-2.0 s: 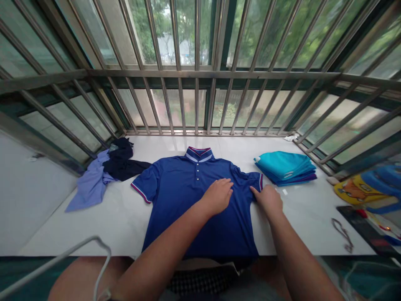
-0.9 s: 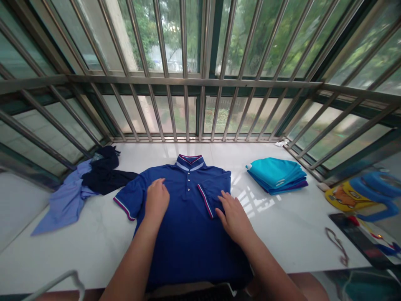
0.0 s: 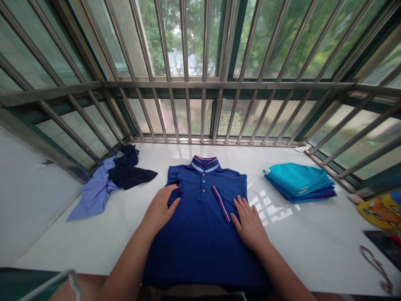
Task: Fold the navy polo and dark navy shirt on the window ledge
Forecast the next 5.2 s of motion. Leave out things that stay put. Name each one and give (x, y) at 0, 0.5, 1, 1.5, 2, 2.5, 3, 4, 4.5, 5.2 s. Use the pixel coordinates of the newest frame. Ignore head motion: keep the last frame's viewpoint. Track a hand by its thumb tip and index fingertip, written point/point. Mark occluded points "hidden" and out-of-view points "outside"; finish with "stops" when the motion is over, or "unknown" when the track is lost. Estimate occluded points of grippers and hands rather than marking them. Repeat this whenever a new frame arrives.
left hand: (176, 198)/(177, 188) (165, 209)/(163, 210) (146, 205)/(149, 202) (151, 207)/(154, 202) (149, 208)/(156, 205) (169, 192)/(173, 188) (178, 187)/(175, 177) (216, 190)/(221, 189) (191, 171)/(191, 169) (173, 176)/(179, 173)
right hand: (231, 213)/(233, 199) (235, 211)/(234, 198) (238, 212)/(236, 198) (195, 200)/(188, 185) (187, 189)/(182, 189) (208, 194)/(206, 188) (239, 218)/(242, 204) (262, 211)/(255, 204) (217, 169)/(217, 159) (241, 180)/(236, 175)

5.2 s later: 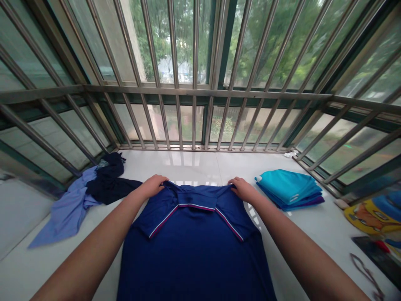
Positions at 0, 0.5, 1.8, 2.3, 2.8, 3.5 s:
navy blue polo with striped trim: (195, 238) (196, 237) (196, 236) (196, 238) (196, 238) (197, 227)
left hand: (162, 187)/(169, 183) (160, 183)/(157, 182) (133, 218)/(127, 228) (135, 239)/(126, 253) (125, 245)/(121, 246) unknown
right hand: (234, 189)/(228, 183) (238, 186)/(236, 185) (259, 218)/(262, 223) (263, 234)/(266, 242) (274, 240)/(278, 244) (225, 200)/(224, 188)

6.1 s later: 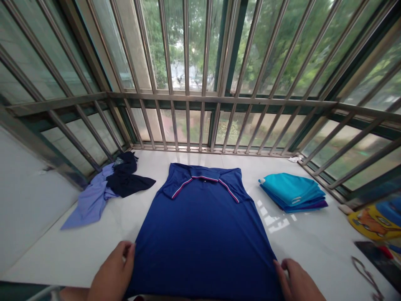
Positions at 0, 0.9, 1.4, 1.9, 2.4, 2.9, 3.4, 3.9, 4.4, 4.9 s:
navy blue polo with striped trim: (204, 226) (202, 214) (204, 221) (204, 235) (202, 233) (203, 243) (202, 243) (203, 244) (206, 246) (206, 250)
left hand: (132, 245)/(133, 250) (177, 165)/(173, 166) (160, 190)/(157, 191) (163, 197)/(169, 195) (173, 186)/(170, 184) (145, 236)/(157, 234) (184, 213)/(184, 200) (166, 203)/(164, 202) (146, 248)/(151, 248) (151, 242)/(154, 232)
right hand: (275, 266)/(277, 270) (236, 170)/(238, 171) (256, 193)/(255, 193) (249, 207)/(245, 206) (239, 193)/(236, 189) (262, 245)/(247, 231) (221, 217)/(226, 204) (250, 210)/(249, 209) (280, 266)/(263, 255) (266, 250)/(270, 257)

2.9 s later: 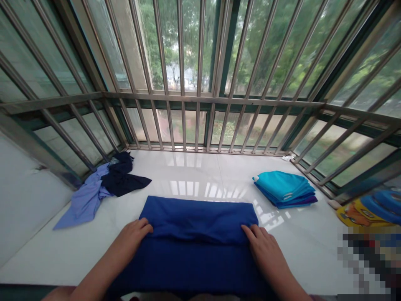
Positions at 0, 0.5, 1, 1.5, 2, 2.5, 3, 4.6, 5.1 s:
navy blue polo with striped trim: (198, 240) (198, 243) (198, 243) (201, 244) (200, 251) (202, 261) (201, 257) (272, 180) (274, 180)
left hand: (140, 235)/(153, 233) (180, 211)/(180, 199) (162, 201)/(160, 201) (141, 246)/(146, 246) (146, 239)/(149, 230) (157, 254)/(162, 247) (152, 247)/(155, 239) (163, 246)/(162, 229) (152, 225)/(154, 216)
right hand: (255, 240)/(241, 227) (216, 214)/(221, 201) (244, 207)/(243, 205) (273, 259)/(256, 250) (260, 245)/(264, 251) (223, 239)/(223, 227) (171, 289)/(164, 267) (270, 183)/(270, 174) (272, 199)/(277, 190)

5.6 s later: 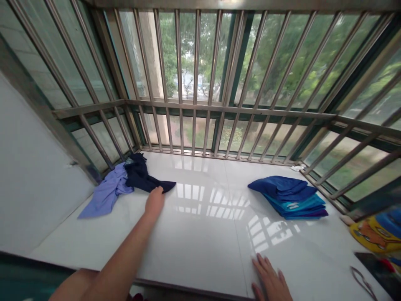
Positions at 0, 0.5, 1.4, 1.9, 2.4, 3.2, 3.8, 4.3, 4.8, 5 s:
dark navy shirt with patterned shoulders: (143, 176) (209, 232) (204, 257) (199, 266) (200, 282) (204, 251) (168, 252) (208, 267) (204, 234) (205, 236)
left hand: (161, 196)/(165, 192) (206, 280)/(209, 272) (211, 230)/(211, 228) (178, 247)/(170, 252) outside (199, 256)/(203, 262) (141, 230)/(139, 224) (140, 197)/(139, 200) (196, 220)/(196, 207) (188, 214)/(188, 206)
right hand: (257, 282)/(251, 259) (229, 277)/(214, 255) (224, 283)/(222, 238) (226, 244)/(223, 237) (209, 267)/(211, 235) outside (218, 251)/(214, 245) (258, 230)/(258, 215) (217, 230)/(218, 215) (232, 217)/(233, 208)

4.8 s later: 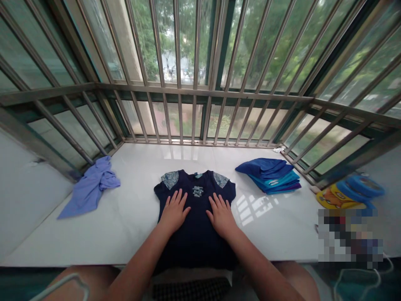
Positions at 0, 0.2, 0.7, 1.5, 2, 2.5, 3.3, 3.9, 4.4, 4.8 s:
dark navy shirt with patterned shoulders: (195, 217) (197, 219) (194, 220) (195, 217) (196, 225) (197, 224) (199, 224) (199, 227) (211, 224) (207, 225)
left hand: (188, 206)/(187, 194) (179, 201)/(179, 194) (173, 182)/(172, 182) (184, 172)/(185, 169) (172, 189)/(176, 186) (179, 185)/(178, 178) (159, 231)/(170, 230) (153, 260)/(169, 251) (193, 287)/(205, 265) (169, 226)/(175, 224)
right hand: (208, 212)/(208, 199) (221, 199)/(222, 191) (217, 186)/(216, 185) (212, 171)/(211, 170) (221, 193)/(217, 192) (218, 183)/(219, 177) (226, 238)/(219, 228) (233, 257)/(227, 253) (243, 213)/(259, 212) (232, 202)/(233, 198)

